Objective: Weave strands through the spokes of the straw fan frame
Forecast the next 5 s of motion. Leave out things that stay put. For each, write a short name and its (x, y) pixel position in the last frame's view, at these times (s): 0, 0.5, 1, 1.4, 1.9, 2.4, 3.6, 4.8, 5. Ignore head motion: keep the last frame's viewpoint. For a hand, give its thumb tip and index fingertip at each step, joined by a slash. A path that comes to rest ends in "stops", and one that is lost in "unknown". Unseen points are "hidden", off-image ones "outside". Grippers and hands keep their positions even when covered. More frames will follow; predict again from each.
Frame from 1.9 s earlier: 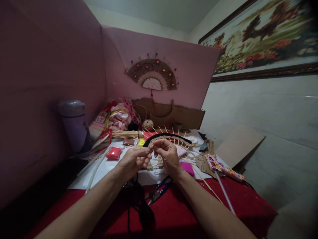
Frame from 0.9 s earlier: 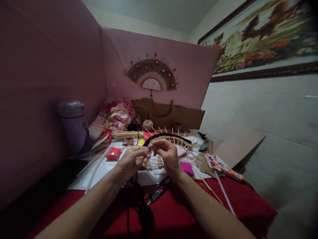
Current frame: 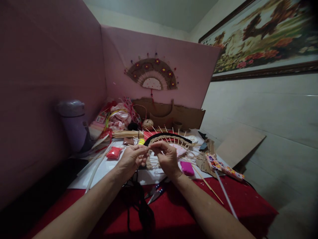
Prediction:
left hand: (151, 148)/(148, 150) (150, 149)/(147, 151) (150, 148)/(149, 149) (158, 166)/(158, 168) unknown
right hand: (153, 148)/(151, 147) (151, 146)/(152, 144) (154, 144)/(156, 141) (157, 143)/(159, 140) (157, 143)/(159, 140) (158, 142)/(160, 140) (154, 144)/(153, 150) (154, 153)/(152, 155) (154, 146)/(154, 149)

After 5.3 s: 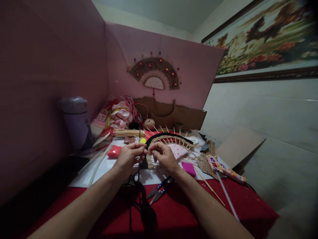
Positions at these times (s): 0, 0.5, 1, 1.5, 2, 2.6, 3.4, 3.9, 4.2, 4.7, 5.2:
left hand: (147, 149)/(146, 146) (146, 149)/(146, 145) (146, 147)/(146, 143) (150, 148)/(147, 151) (153, 150)/(149, 155) (151, 149)/(151, 151) (150, 149)/(149, 149) (148, 151)/(146, 145) (148, 153)/(148, 147) (153, 153)/(155, 157) (151, 152)/(149, 153)
right hand: (151, 151)/(150, 150) (149, 153)/(147, 151) (154, 145)/(154, 148) (160, 140)/(161, 141) (152, 148)/(153, 151) (153, 146)/(151, 149) (154, 146)/(153, 150) (152, 148)/(151, 151) (154, 147)/(153, 150) (152, 151)/(150, 153) (152, 151)/(147, 148)

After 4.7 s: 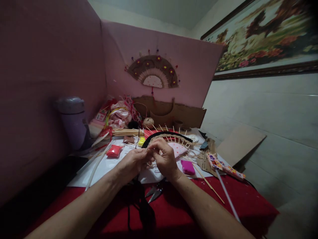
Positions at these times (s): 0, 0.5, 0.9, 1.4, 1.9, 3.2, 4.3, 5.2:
left hand: (150, 151)/(153, 155) (148, 150)/(147, 151) (148, 147)/(146, 152) (145, 150)/(145, 150) (152, 151)/(148, 155) (145, 143)/(140, 152) (149, 147)/(148, 152) (149, 147)/(147, 153)
right hand: (150, 150)/(148, 151) (150, 149)/(144, 147) (155, 146)/(150, 141) (150, 153)/(144, 140) (153, 149)/(149, 139) (154, 144)/(155, 138) (150, 149)/(150, 143) (150, 149)/(150, 144)

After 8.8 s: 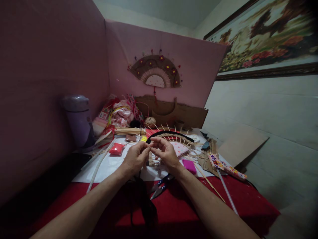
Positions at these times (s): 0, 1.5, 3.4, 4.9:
right hand: (150, 149)/(151, 139) (151, 146)/(150, 140) (163, 138)/(160, 140) (172, 133)/(167, 140)

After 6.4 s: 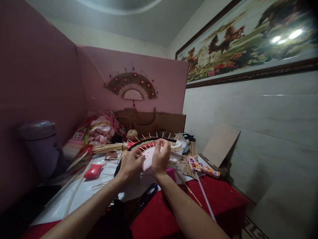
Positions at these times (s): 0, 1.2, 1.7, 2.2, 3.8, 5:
woven fan frame with stick spokes: (147, 154) (156, 135) (161, 134) (164, 133) (170, 131) (165, 131)
black yarn: (113, 209) (113, 209) (113, 209) (115, 202) (107, 194) (108, 195)
left hand: (144, 156)/(143, 156) (111, 158)/(111, 167) (126, 165)/(132, 163) (130, 173)/(134, 171) (124, 168)/(125, 168) (123, 147)/(120, 151)
right hand: (160, 141)/(159, 141) (156, 141)/(157, 140) (162, 139)/(162, 139) (166, 138)/(165, 139) (172, 135)/(171, 137) (168, 136)/(168, 138)

